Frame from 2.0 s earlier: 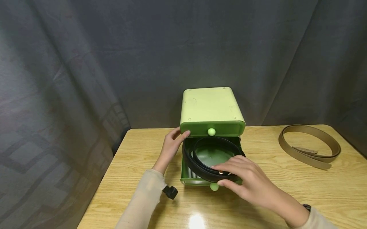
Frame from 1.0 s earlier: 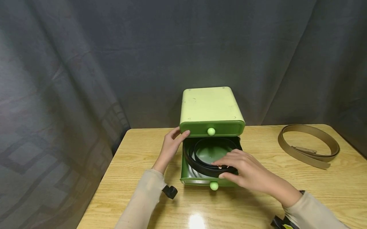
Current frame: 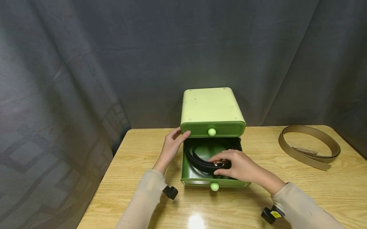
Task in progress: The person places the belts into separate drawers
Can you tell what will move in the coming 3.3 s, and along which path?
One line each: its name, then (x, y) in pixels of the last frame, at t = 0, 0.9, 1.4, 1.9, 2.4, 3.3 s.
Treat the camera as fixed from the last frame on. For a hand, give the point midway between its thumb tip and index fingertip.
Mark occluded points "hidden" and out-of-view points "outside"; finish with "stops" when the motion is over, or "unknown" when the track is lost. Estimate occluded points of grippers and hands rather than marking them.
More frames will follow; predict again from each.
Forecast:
right hand: (214, 170) (215, 175) (214, 172) (222, 167) (225, 177) (224, 194)

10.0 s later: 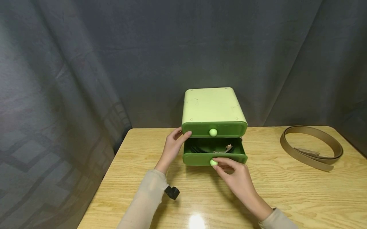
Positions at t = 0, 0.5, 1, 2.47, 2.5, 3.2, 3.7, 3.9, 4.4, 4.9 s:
green drawer with round knob: (214, 156) (214, 154) (214, 151) (213, 147) stops
right hand: (216, 166) (216, 162) (215, 158) (214, 151) stops

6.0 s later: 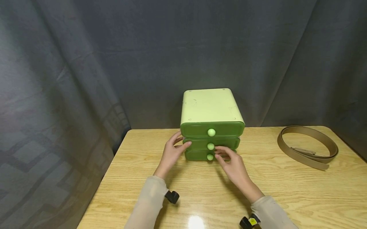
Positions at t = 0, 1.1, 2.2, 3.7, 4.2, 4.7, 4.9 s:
right hand: (218, 153) (213, 159) (211, 158) (211, 159) (211, 159) (211, 162) (211, 163)

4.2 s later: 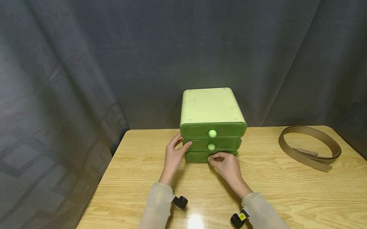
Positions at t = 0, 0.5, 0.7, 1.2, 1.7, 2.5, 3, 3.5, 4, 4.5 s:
green drawer with round knob: (211, 157) (211, 159) (211, 160) (213, 162) (213, 165) (214, 170) (215, 174) (214, 177) (213, 179) (214, 182)
right hand: (212, 160) (212, 164) (212, 164) (213, 167) (213, 172) (214, 180) (215, 185) (214, 189) (213, 194) (213, 198)

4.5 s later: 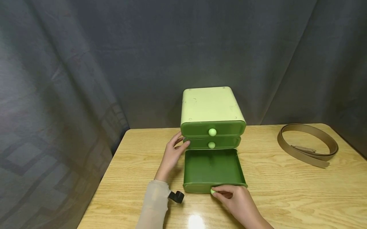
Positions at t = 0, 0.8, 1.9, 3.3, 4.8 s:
right hand: (213, 195) (215, 201) (220, 202) (270, 176) (302, 154)

